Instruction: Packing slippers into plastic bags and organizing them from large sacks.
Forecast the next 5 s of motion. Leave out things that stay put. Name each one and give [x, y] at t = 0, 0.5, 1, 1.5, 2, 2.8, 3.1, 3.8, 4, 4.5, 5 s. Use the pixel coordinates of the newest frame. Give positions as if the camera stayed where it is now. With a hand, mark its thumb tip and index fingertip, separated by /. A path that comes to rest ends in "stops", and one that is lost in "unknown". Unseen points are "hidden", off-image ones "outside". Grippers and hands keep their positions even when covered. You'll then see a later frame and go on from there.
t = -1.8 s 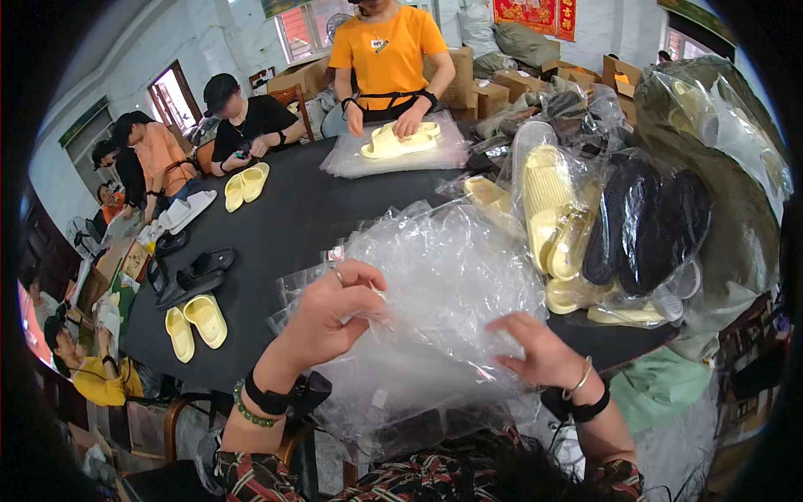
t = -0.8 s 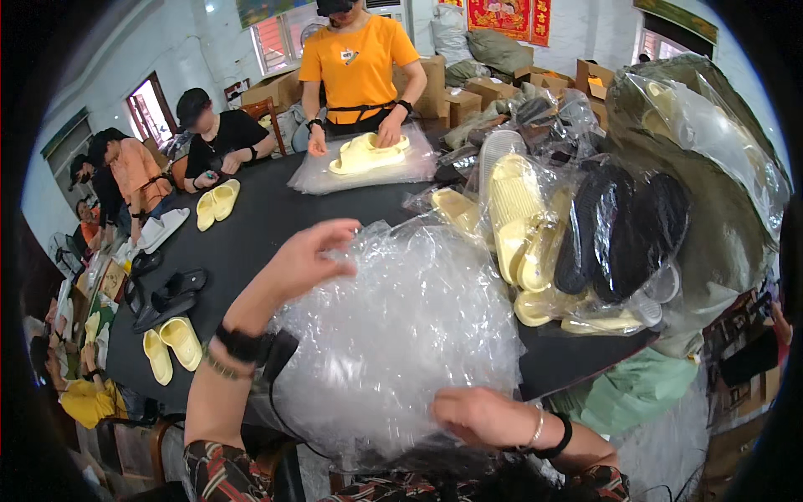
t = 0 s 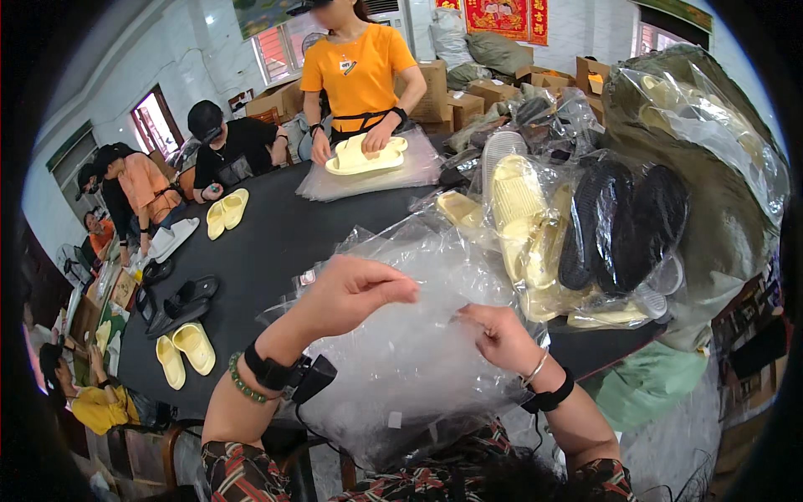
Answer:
clear plastic bag: [408, 351] [387, 359] [365, 368] [394, 388] [429, 355] [411, 351] [416, 363] [404, 380] [410, 377] [373, 386] [346, 359]
left hand: [403, 289]/[408, 292] [420, 372]/[403, 233] [382, 309]/[382, 299] [382, 347]/[406, 329] [468, 264]/[463, 247] [400, 340]/[418, 302] [409, 367]/[419, 336] [396, 362]/[414, 360] [385, 411]/[404, 383] [352, 328]/[351, 292] [313, 262]/[320, 252]
right hand: [472, 335]/[458, 323] [476, 338]/[467, 336] [456, 373]/[455, 317] [453, 395]/[445, 378] [476, 430]/[456, 418] [495, 362]/[484, 350] [486, 368]/[476, 356] [469, 384]/[461, 370] [457, 394]/[452, 379] [430, 383]/[431, 345] [421, 387]/[427, 374]

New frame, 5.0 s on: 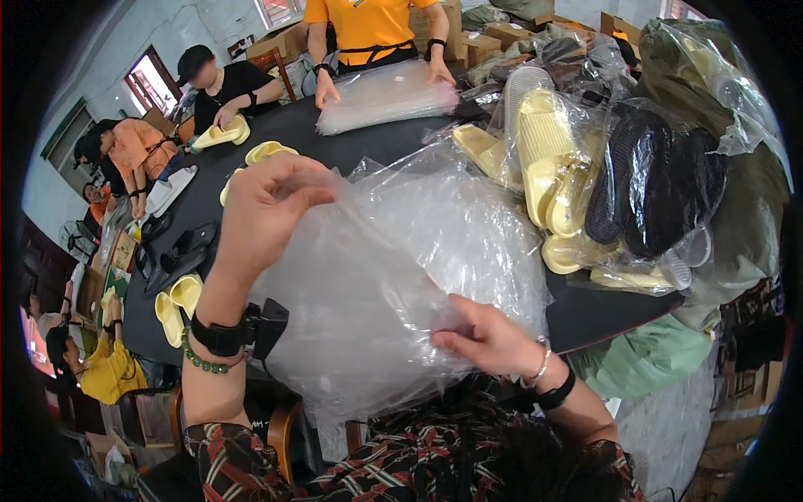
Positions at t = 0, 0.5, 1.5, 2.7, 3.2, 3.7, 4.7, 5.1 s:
clear plastic bag: [351, 307] [336, 357] [411, 291] [407, 288] [405, 290] [418, 284] [441, 283] [441, 283]
pair of yellow slippers: [555, 163] [555, 163] [555, 163] [555, 163] [555, 163] [555, 163] [540, 147] [450, 62]
clear plastic bag: [557, 161] [557, 161] [557, 161] [557, 161] [557, 161] [557, 161] [545, 136] [451, 42]
left hand: [314, 194]/[322, 182] [264, 291]/[268, 291] [427, 197]/[429, 192] [429, 320]/[424, 249] [384, 371]/[385, 303] [359, 355]/[372, 279] [529, 83]/[520, 78] outside
right hand: [436, 340]/[443, 325] [513, 235]/[531, 207] [504, 318]/[500, 308] [439, 299]/[424, 236] [452, 304]/[427, 228] [464, 347]/[442, 274] [463, 343]/[455, 290] [469, 341]/[462, 288]

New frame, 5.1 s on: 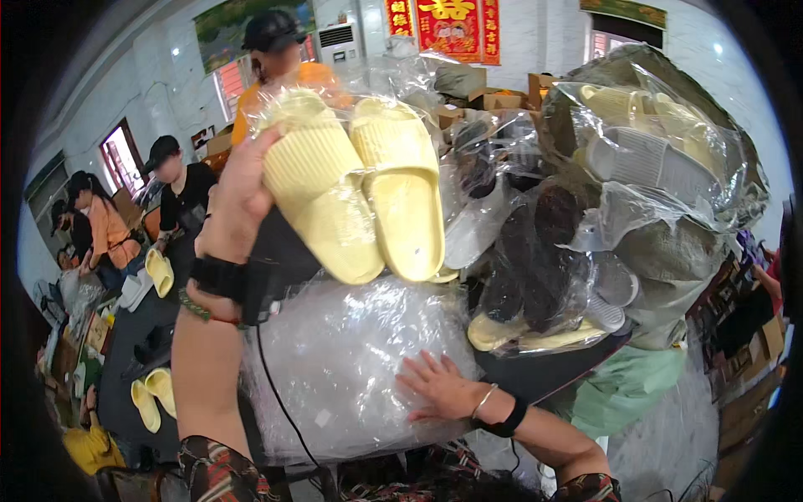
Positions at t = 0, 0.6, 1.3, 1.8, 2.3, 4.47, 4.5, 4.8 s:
pair of yellow slippers: [358, 188] [323, 385] [333, 387] [327, 385] [324, 388] [200, 375] [217, 370] [359, 368]
clear plastic bag: [358, 169] [357, 373] [364, 375] [359, 374] [358, 379] [362, 378] [366, 379] [360, 374]
left hand: [287, 126]/[296, 121] [335, 317]/[329, 301] [354, 299]/[347, 304] [320, 276]/[311, 286] [295, 412]/[290, 387] [210, 398]/[205, 380] [227, 397]/[224, 375] [360, 372]/[361, 365]
right hand: [415, 419]/[403, 374] [416, 360]/[424, 333] [432, 399]/[430, 352] [454, 383]/[460, 374] [424, 392]/[402, 343] [417, 420]/[409, 357] [419, 419]/[412, 356] [418, 415]/[410, 369]

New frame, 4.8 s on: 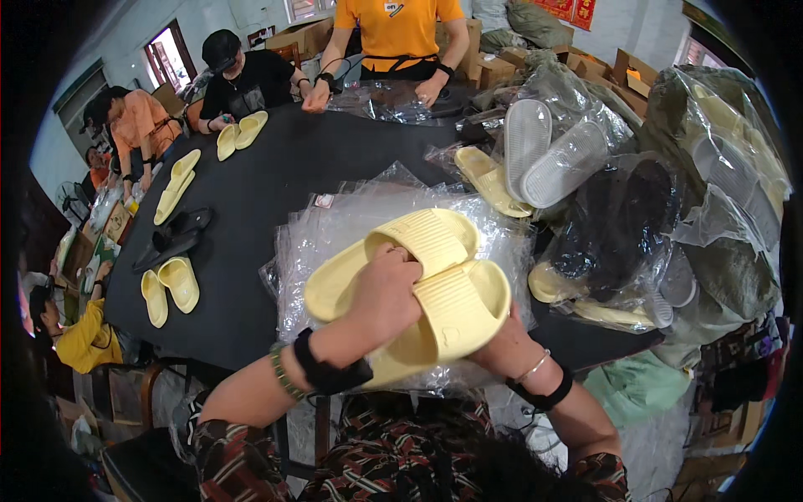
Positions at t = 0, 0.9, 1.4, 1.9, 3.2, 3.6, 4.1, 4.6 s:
pair of yellow slippers: [420, 289] [359, 290] [284, 305] [423, 259] [192, 244] [178, 226] stops
left hand: [413, 292]/[415, 285] [362, 303]/[359, 287] [271, 299]/[273, 294] [425, 243]/[422, 241] [182, 237]/[174, 236] [300, 268]/[287, 232] [404, 348]/[396, 305] [402, 339]/[394, 302]
right hand: [456, 353]/[458, 300] [454, 354]/[479, 300] stops

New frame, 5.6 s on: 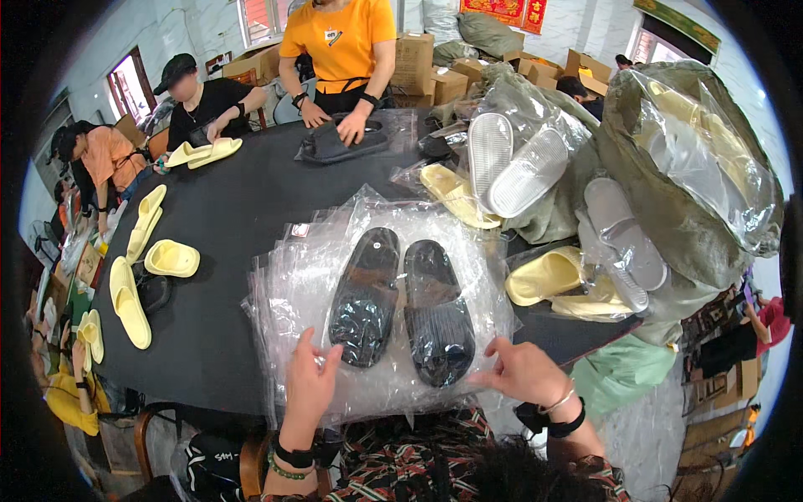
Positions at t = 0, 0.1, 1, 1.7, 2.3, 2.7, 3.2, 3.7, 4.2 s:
pair of black slippers: [401, 307] [404, 307] [365, 319] [379, 324] [372, 300] [371, 317] [380, 312] [252, 337] [357, 271]
clear plastic bag: [404, 314] [405, 313] [373, 331] [386, 338] [378, 323] [374, 337] [386, 337] [378, 335] [401, 343]
left hand: [333, 350]/[306, 327] [341, 352]/[316, 329] [420, 450]/[430, 415] [318, 306]/[327, 294] [262, 262]/[284, 258] [299, 331]/[310, 303] [368, 329]/[379, 300] [222, 329]/[227, 317] [309, 280]/[322, 255]
right hand: [476, 372]/[494, 355] [471, 378]/[490, 360] [469, 315]/[501, 272] [478, 344]/[509, 300] [488, 324]/[504, 285] [470, 314]/[489, 274] [434, 368]/[457, 297] [432, 364]/[455, 298] [423, 398]/[427, 345]

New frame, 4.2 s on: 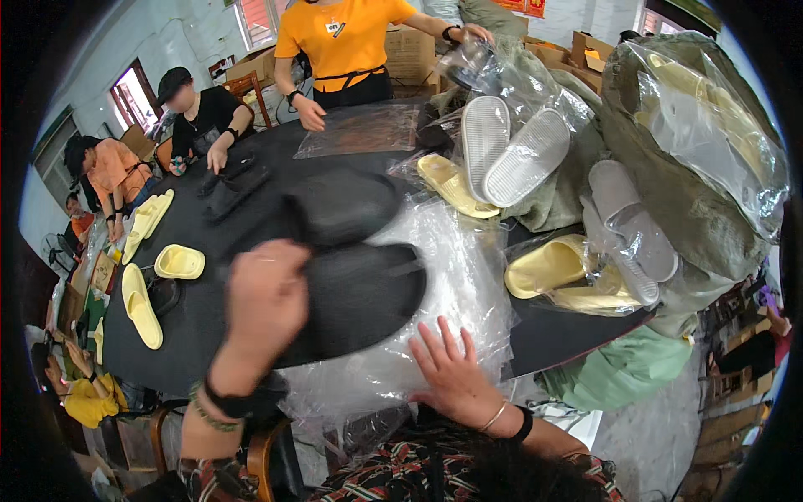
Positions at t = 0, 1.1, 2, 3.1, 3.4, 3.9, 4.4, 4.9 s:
pair of black slippers: [333, 270] [337, 259] [263, 291] [137, 298] [158, 307] stops
clear plastic bag: [395, 339] [401, 321] [384, 315] [364, 311] [368, 319] [382, 309] [391, 291] [393, 295]
left hand: [289, 281]/[299, 256] [317, 256]/[315, 254] [248, 285]/[245, 279] [176, 278]/[164, 279] [268, 342]/[252, 337] [269, 338]/[247, 318] [294, 290]/[280, 263] [363, 377]/[357, 338]
right hand: [415, 395]/[418, 341] [466, 345]/[466, 305] [501, 324]/[481, 303] [497, 320]/[479, 300] [478, 340]/[479, 303] [471, 307]/[487, 260] [480, 295]/[500, 261] [420, 357]/[420, 312]

